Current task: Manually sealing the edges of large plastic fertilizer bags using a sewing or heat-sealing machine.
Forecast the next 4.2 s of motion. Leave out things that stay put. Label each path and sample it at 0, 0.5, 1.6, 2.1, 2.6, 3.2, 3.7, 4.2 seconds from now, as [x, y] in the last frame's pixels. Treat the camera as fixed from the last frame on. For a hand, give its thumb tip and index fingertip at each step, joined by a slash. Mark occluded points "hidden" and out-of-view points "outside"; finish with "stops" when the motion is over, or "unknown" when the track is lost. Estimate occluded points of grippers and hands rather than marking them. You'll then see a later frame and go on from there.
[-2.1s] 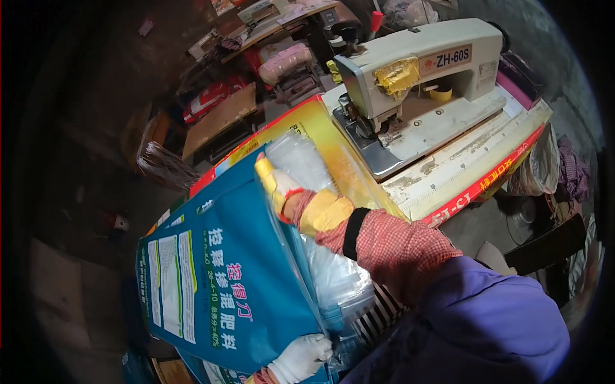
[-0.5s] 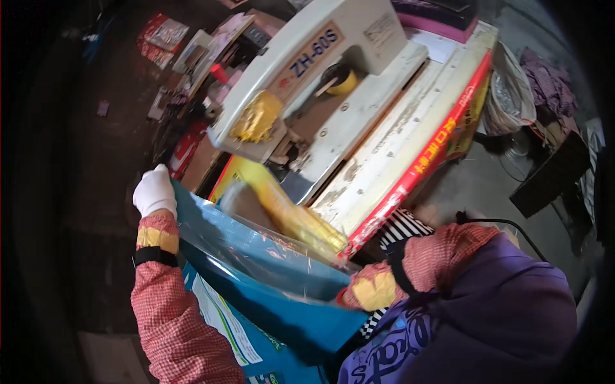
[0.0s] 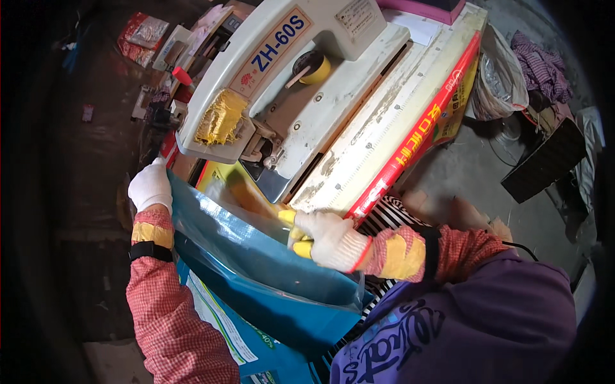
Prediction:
teal fertilizer bag with clear liner: [261, 278] [257, 294] [282, 261] [279, 256] [250, 240] [238, 261] [218, 242] [225, 239]
left hand: [156, 169]/[158, 167] [154, 175]/[154, 171] [244, 177]/[247, 168] [221, 155]/[219, 146] [236, 185]/[234, 181] [277, 205]/[267, 223] [252, 347]/[227, 342] [337, 320]/[322, 317]
right hand: [297, 246]/[287, 218] [276, 274]/[269, 259] [376, 254]/[375, 244] [315, 223]/[323, 213] [282, 183]/[278, 181] [269, 175]/[268, 178] [274, 199]/[274, 193] [276, 221]/[279, 204]

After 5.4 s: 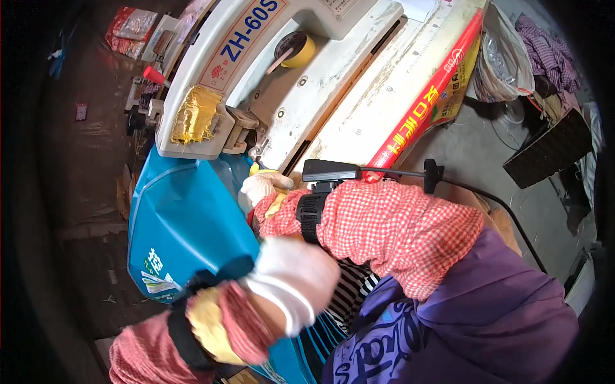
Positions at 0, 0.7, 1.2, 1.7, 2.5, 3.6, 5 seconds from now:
teal fertilizer bag with clear liner: [192, 226] [186, 225] [204, 234] [219, 220] [214, 227] [193, 222] [187, 221]
left hand: [311, 286]/[299, 288] [308, 300]/[285, 297] [347, 284]/[337, 282] [256, 294]/[258, 287] [283, 271]/[288, 266] [311, 271]/[305, 269] [254, 208]/[255, 185]
right hand: [290, 176]/[275, 179] [280, 189]/[264, 199] [255, 200]/[255, 197] [274, 186]/[274, 183] [271, 184]/[274, 176] [264, 207]/[265, 196] [276, 209]/[268, 203]

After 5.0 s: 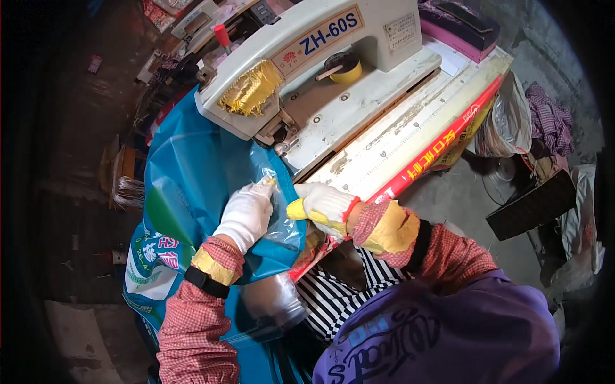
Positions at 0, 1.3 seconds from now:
left hand: [265, 203]/[272, 180] [279, 202]/[279, 189]
right hand: [290, 208]/[281, 200] [292, 210]/[290, 210]

